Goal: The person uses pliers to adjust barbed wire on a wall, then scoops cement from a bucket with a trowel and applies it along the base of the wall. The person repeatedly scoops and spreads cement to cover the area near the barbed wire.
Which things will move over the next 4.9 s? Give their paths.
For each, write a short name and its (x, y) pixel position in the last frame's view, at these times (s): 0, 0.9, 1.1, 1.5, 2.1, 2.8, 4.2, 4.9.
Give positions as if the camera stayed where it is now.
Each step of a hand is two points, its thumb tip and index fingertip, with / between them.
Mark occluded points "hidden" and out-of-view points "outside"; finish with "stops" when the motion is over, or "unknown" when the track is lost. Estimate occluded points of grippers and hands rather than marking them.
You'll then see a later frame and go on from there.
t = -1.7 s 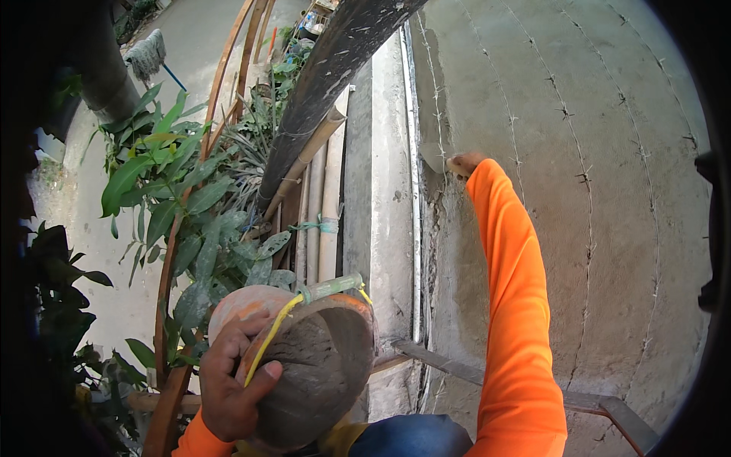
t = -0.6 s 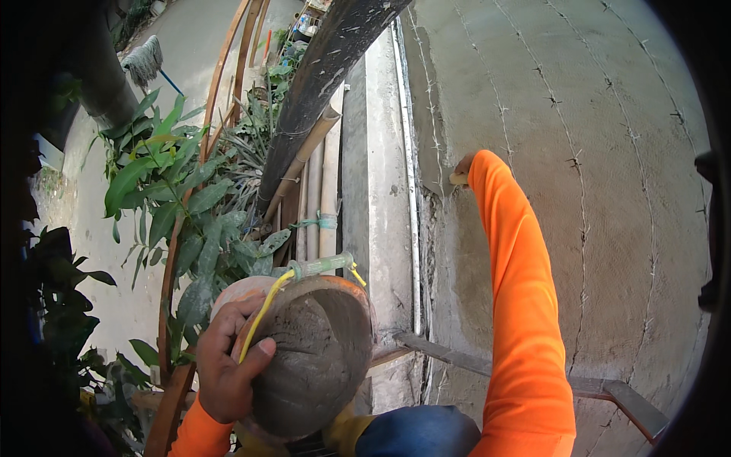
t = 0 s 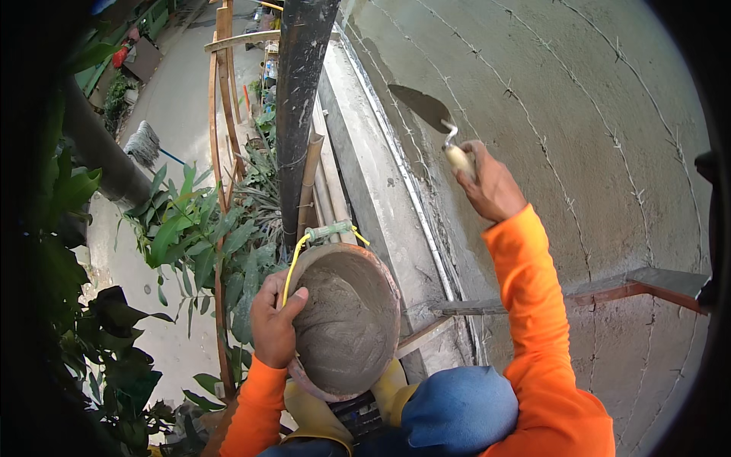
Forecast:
cement bucket with yellow handle: (340, 321) (355, 326) (359, 328) (348, 315) (341, 322) (337, 320) (344, 314) (342, 316)
pointed trowel with wooden handle: (439, 123) (404, 330) (378, 332) (384, 348) (452, 236) (425, 221) (429, 215) (436, 217)
left hand: (300, 294)/(299, 277) (327, 293)/(323, 276) (334, 296)/(329, 278) (309, 291)/(302, 277) (317, 300)/(309, 286) (314, 300)/(303, 283) (299, 303)/(295, 283) (303, 306)/(297, 285)
right hand: (461, 171)/(463, 161) (445, 308)/(429, 302) (418, 317)/(403, 309) (404, 357)/(403, 340) (436, 266)/(446, 252) (410, 253)/(425, 242) (423, 223)/(440, 223) (429, 224)/(448, 225)

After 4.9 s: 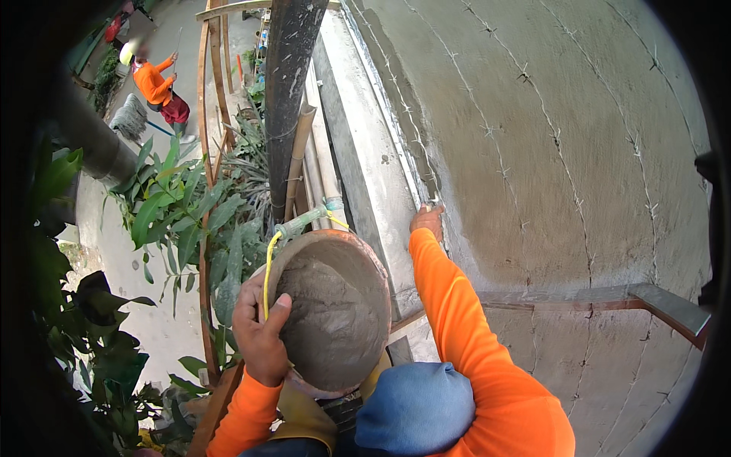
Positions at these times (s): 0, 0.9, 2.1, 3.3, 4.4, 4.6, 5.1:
pointed trowel with wooden handle: (431, 199) (423, 179) (418, 177) (440, 144) (450, 175) (451, 179) (397, 309)
left hand: (284, 301)/(278, 275) (282, 301)/(276, 273) (285, 300)/(278, 272) (282, 299)/(273, 270) (277, 297)/(273, 271) (277, 293)/(273, 268) (274, 280)/(271, 264)
right hand: (423, 206)/(443, 209) (416, 189)/(430, 189) (409, 213)/(426, 201) (437, 158)/(445, 163) (458, 178)/(458, 179) (464, 182)/(465, 183) (455, 304)/(446, 287)

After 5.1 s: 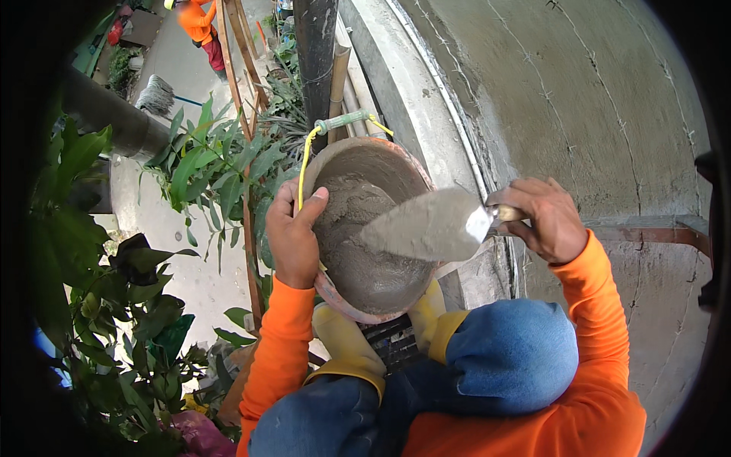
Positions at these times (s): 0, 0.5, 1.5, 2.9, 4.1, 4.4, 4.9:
cement bucket with yellow handle: (368, 230) (385, 229) (374, 229) (370, 226) stops
pointed trowel with wooden handle: (451, 224) (427, 277) (500, 123) (497, 102) (491, 111) (485, 91) (478, 73)
left hand: (322, 193)/(318, 180) (349, 197)/(337, 178) (334, 208)/(324, 183) (329, 210)/(319, 183) stops
right hand: (509, 219)/(500, 199) (463, 272)/(451, 256) (498, 138)/(500, 143) (492, 117)/(498, 120) (488, 111)/(500, 123) (484, 93)/(497, 106) (479, 80)/(486, 94)

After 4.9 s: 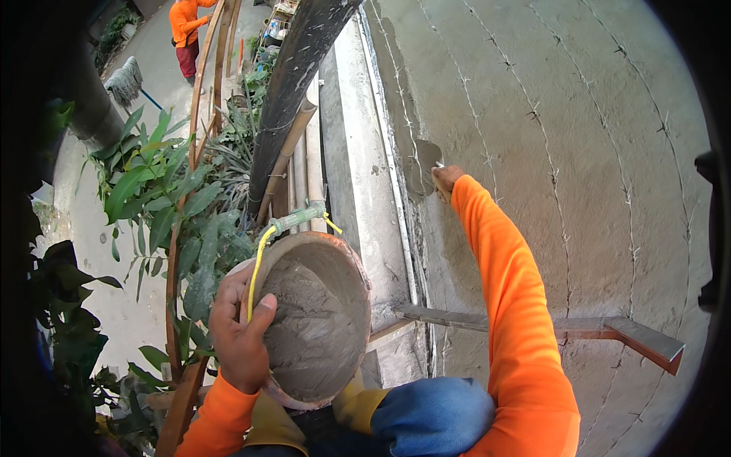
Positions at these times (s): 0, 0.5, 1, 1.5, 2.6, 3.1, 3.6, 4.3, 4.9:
cement bucket with yellow handle: (305, 320) (305, 313) (303, 308) (304, 306) (307, 309) (306, 310) (303, 314) (293, 311) (312, 316)
pointed trowel with wooden handle: (433, 161) (431, 170) (427, 172) (419, 168) (429, 180) (419, 165) (437, 188) (349, 343) (356, 331)
left hand: (269, 303)/(259, 267) (264, 299)/(257, 266) (259, 297)/(254, 271) (257, 295)/(253, 274) (258, 296)/(253, 272) (262, 297)/(256, 274) (255, 294)/(252, 273) (242, 270)/(242, 261) (272, 286)/(263, 264)
right hand: (432, 168)/(435, 182) (432, 170)/(432, 183) (425, 174)/(428, 189) (424, 163)/(421, 176) (426, 178)/(432, 190) (419, 170)/(425, 174) (435, 189)/(437, 195) (396, 307)/(379, 301) (380, 342)/(370, 320)

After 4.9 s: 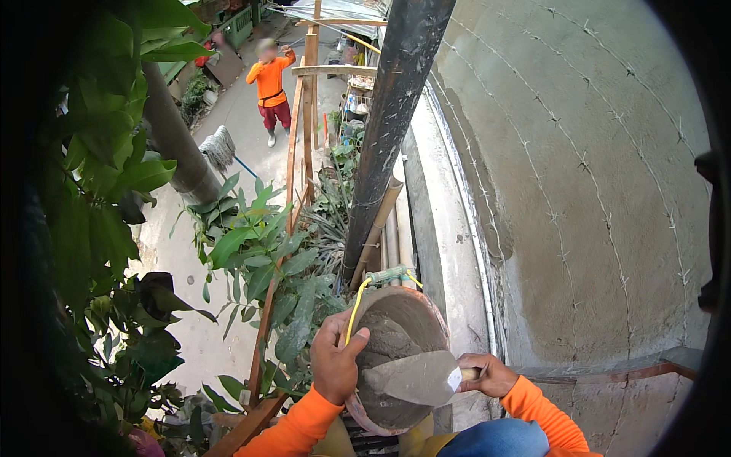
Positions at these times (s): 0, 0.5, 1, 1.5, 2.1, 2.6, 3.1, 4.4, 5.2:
pointed trowel with wooden handle: (432, 378) (523, 241) (510, 251) (508, 235) (519, 235) (506, 219) (504, 213) (509, 231) (524, 239)
left hand: (364, 332)/(358, 315) (351, 334)/(348, 317) (348, 333)/(348, 319) (348, 333)/(348, 317) (347, 333)/(347, 318) (351, 340)/(348, 320) (347, 335)/(344, 317) (351, 338)/(348, 318) (353, 327)/(353, 315)
right hand: (452, 389)/(445, 369) (512, 276)/(522, 267) (509, 257)/(507, 266) (507, 236)/(504, 245) (518, 245)/(514, 253) (503, 225)/(504, 236) (509, 225)/(515, 227) (511, 233)/(513, 233) (541, 265)/(543, 258)

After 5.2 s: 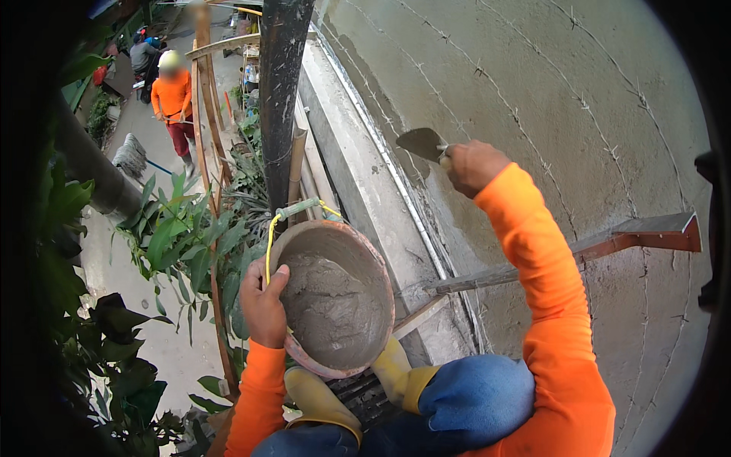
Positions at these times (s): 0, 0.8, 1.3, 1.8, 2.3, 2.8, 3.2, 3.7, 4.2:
cement bucket with yellow handle: (331, 298) (341, 300) (348, 299) (338, 298) (336, 298) (334, 297) stops
pointed trowel with wooden handle: (432, 147) (383, 324) (376, 330) (429, 234) (425, 229) (430, 222) (431, 220) (436, 223) (437, 232)
left hand: (283, 269)/(281, 259) (303, 270)/(295, 254) (311, 276)/(304, 256) (294, 276)/(291, 263) (291, 277)/(288, 263) (289, 276)/(286, 263) stops
right hand: (455, 168)/(456, 161) (430, 296)/(405, 294) (395, 352)/(388, 329) (418, 276)/(432, 259) (407, 262)/(418, 256) (424, 239)/(432, 240) (430, 237)/(440, 238) (431, 240)/(441, 237) (436, 249)/(445, 251)

